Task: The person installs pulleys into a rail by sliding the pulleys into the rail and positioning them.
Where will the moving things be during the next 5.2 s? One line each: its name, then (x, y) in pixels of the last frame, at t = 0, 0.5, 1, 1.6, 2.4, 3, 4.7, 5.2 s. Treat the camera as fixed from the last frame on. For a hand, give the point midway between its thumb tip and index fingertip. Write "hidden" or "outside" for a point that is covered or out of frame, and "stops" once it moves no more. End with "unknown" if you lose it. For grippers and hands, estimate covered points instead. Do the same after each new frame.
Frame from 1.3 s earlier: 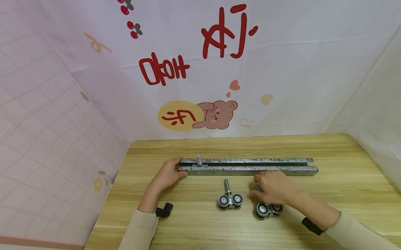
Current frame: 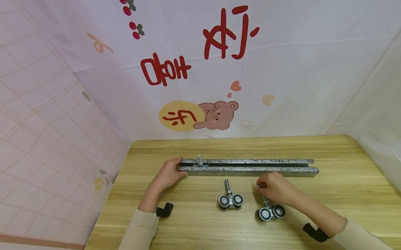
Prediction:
metal four-wheel pulley with bolt: (269, 209) (269, 208) (269, 207) (268, 205) (267, 205) (268, 202) (287, 195) (293, 192)
right hand: (257, 190) (257, 188) (261, 189) (265, 193) (269, 196) (274, 199) (296, 190) (304, 188)

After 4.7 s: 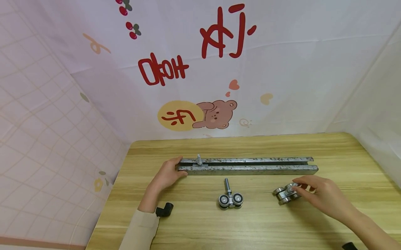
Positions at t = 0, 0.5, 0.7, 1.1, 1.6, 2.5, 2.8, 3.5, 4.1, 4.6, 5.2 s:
metal four-wheel pulley with bolt: (286, 193) (293, 190) (296, 189) (302, 187) (309, 184) (318, 182) (320, 181) (326, 178) (332, 176) (332, 171) (330, 166)
right hand: (296, 188) (303, 186) (307, 184) (313, 182) (320, 179) (329, 174) (331, 174) (339, 172) (345, 168) (344, 163) (341, 158)

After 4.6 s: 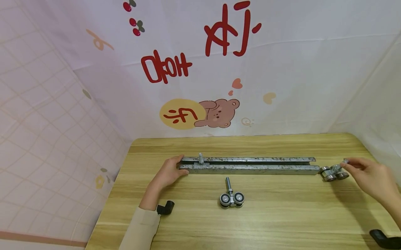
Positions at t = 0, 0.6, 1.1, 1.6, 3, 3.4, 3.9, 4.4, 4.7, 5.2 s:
metal four-wheel pulley with bolt: (334, 172) (332, 167) (329, 165) (328, 165) (324, 165) (322, 165) (318, 164) (314, 163) (310, 163) (305, 162)
right hand: (346, 164) (344, 159) (340, 157) (337, 156) (331, 157) (328, 157) (324, 157) (321, 157) (317, 157) (311, 157)

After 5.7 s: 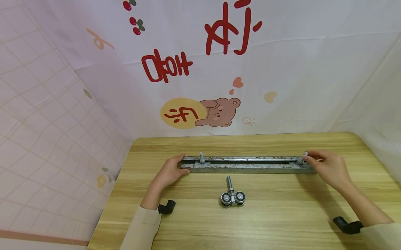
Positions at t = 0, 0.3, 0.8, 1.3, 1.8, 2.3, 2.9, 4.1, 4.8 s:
metal four-wheel pulley with bolt: (301, 161) (297, 161) (291, 161) (287, 161) (283, 161) (278, 161) (273, 161) (264, 161) (260, 161)
right hand: (307, 156) (302, 156) (296, 156) (292, 156) (288, 156) (284, 156) (278, 156) (268, 157) (263, 157)

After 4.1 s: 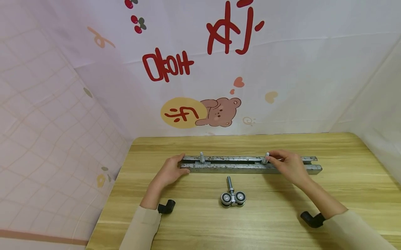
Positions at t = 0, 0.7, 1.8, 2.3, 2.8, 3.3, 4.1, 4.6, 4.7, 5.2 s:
metal four-wheel pulley with bolt: (264, 161) (260, 161) (255, 161) (253, 161) (251, 160) stops
right hand: (268, 157) (263, 157) (258, 157) (256, 157) (253, 157) (251, 157) (247, 159) (235, 170) (233, 172) (227, 181)

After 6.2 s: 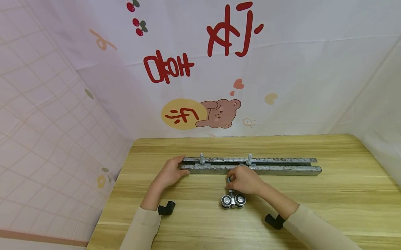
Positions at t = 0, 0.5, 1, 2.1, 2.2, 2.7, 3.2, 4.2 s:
metal four-wheel pulley with bolt: (232, 198) (234, 200) (236, 203) (240, 203) (241, 203) (243, 201) (250, 197) (260, 192)
right hand: (227, 185) (227, 184) (230, 187) (244, 200) (245, 200) (247, 199) (255, 194) (265, 190)

